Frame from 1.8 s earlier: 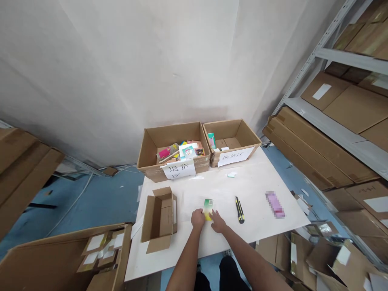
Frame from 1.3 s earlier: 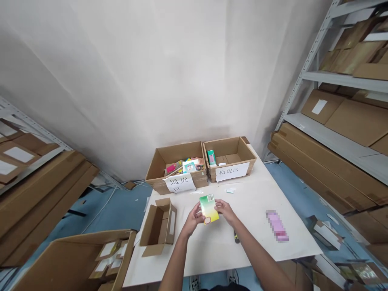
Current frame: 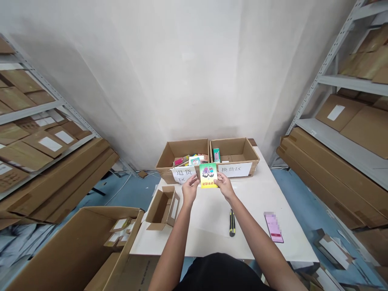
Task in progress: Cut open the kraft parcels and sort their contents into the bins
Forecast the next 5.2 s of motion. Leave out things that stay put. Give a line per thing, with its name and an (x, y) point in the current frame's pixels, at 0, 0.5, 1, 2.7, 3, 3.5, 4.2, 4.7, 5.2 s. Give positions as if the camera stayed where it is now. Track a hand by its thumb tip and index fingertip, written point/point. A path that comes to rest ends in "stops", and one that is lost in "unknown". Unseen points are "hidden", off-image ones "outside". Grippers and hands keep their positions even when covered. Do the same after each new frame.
green and yellow product packet: (209, 175) (203, 171) (202, 156) (197, 160) stops
small open cardboard box: (163, 207) (163, 207) (163, 207) (163, 207) (163, 210) (174, 212) (251, 213) outside outside
translucent white wrapping sheet: hidden hidden hidden (201, 206) (176, 195) (180, 215) (249, 215) outside outside
left hand: (202, 180)/(199, 173) (194, 171)/(194, 167) unknown
right hand: (212, 180)/(211, 173) (205, 173)/(207, 166) (202, 154)/(206, 151) (200, 209)/(202, 204) (163, 206)/(161, 203) (169, 226)/(170, 216) (252, 261)/(248, 250) outside outside

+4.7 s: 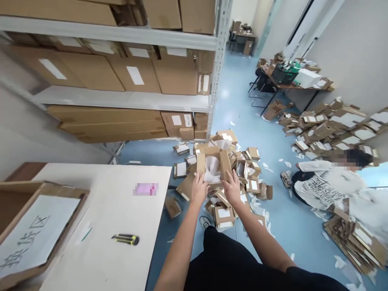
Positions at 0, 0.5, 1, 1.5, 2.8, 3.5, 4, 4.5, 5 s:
small open cardboard box: (213, 165) (214, 156) (214, 156) hidden hidden hidden hidden hidden hidden
translucent white wrapping sheet: (212, 168) (217, 149) (217, 149) hidden hidden hidden hidden hidden hidden
left hand: (207, 186)/(210, 184) (208, 179)/(210, 170) (160, 230)/(152, 218) outside outside outside outside outside outside
right hand: (225, 184)/(220, 182) (227, 173)/(223, 168) (163, 202)/(153, 200) outside unknown

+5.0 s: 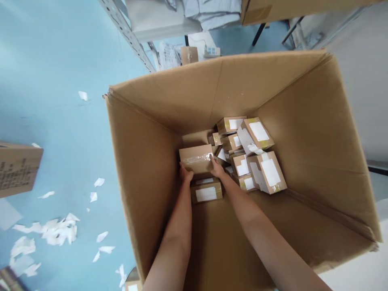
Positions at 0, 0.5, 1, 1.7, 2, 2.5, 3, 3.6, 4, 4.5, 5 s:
taped kraft parcel: (196, 159) (204, 158) (211, 172) hidden hidden outside outside outside outside outside outside
left hand: (192, 173)/(180, 163) (197, 177)/(191, 160) (196, 205)/(182, 178) unknown
right hand: (212, 171)/(210, 155) (215, 175)/(218, 156) (237, 204)/(239, 164) unknown

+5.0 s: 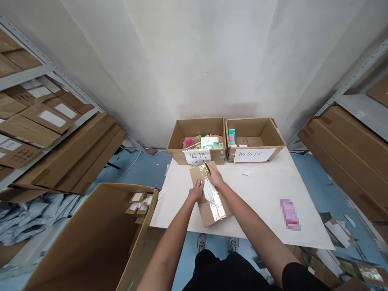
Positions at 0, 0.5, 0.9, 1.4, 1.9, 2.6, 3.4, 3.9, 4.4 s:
black and yellow utility knife: (207, 169) (210, 176) (225, 205) (245, 211) (251, 185) (247, 201) (253, 202) stops
left hand: (209, 205)/(204, 179) (206, 206)/(205, 180) (204, 202)/(206, 180) (207, 201)/(205, 180) (215, 207)/(209, 194) (224, 208)/(221, 187) stops
right hand: (209, 174)/(208, 164) (205, 183)/(206, 173) (219, 217)/(218, 203) (234, 216)/(243, 207) (245, 188)/(248, 187) (245, 197)/(247, 202) (246, 198)/(252, 204) (248, 194)/(253, 201) (247, 194)/(253, 202)

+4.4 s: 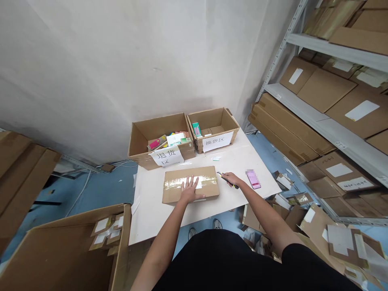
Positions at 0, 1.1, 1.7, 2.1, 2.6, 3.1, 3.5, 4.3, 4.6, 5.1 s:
black and yellow utility knife: (227, 179) (228, 186) (225, 193) (223, 189) (225, 194) (219, 189) (216, 161) (211, 165) (214, 176) (225, 184)
left hand: (204, 196)/(198, 178) (204, 196)/(197, 177) (204, 195)/(197, 178) (203, 195)/(196, 178) (203, 195)/(196, 178) (183, 184)/(177, 177) (188, 196)/(179, 193) (191, 189)/(187, 184) (192, 188)/(185, 180) (199, 186)/(193, 178)
right hand: (220, 175)/(226, 180) (222, 179)/(226, 186) (221, 184)/(224, 191) (219, 181)/(221, 189) (219, 184)/(222, 192) (215, 188)/(219, 189) (211, 165)/(217, 162) (205, 173)/(211, 167) (207, 185)/(214, 177) (220, 177)/(222, 183)

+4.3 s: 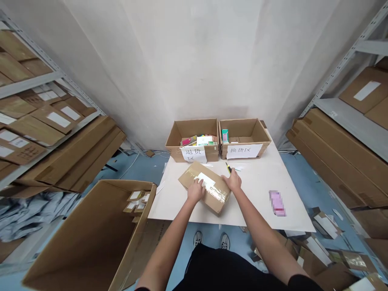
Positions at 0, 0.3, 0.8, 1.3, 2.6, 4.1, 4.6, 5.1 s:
taped kraft parcel: (206, 187) (204, 186) (205, 189) (205, 189) (209, 194) (202, 191) (190, 189) (194, 184)
black and yellow utility knife: (230, 171) (230, 183) (240, 194) (241, 197) (239, 188) hidden (205, 197) (199, 195)
left hand: (205, 187)/(203, 182) (207, 187)/(203, 178) (214, 187)/(210, 177) (214, 187)/(210, 178) (208, 188)/(203, 181) (194, 185)/(193, 181) (178, 190)/(184, 192) unknown
right hand: (222, 177)/(229, 173) (222, 190)/(230, 184) (236, 186)/(237, 193) (235, 189)/(239, 197) (232, 181)/(239, 184) unknown

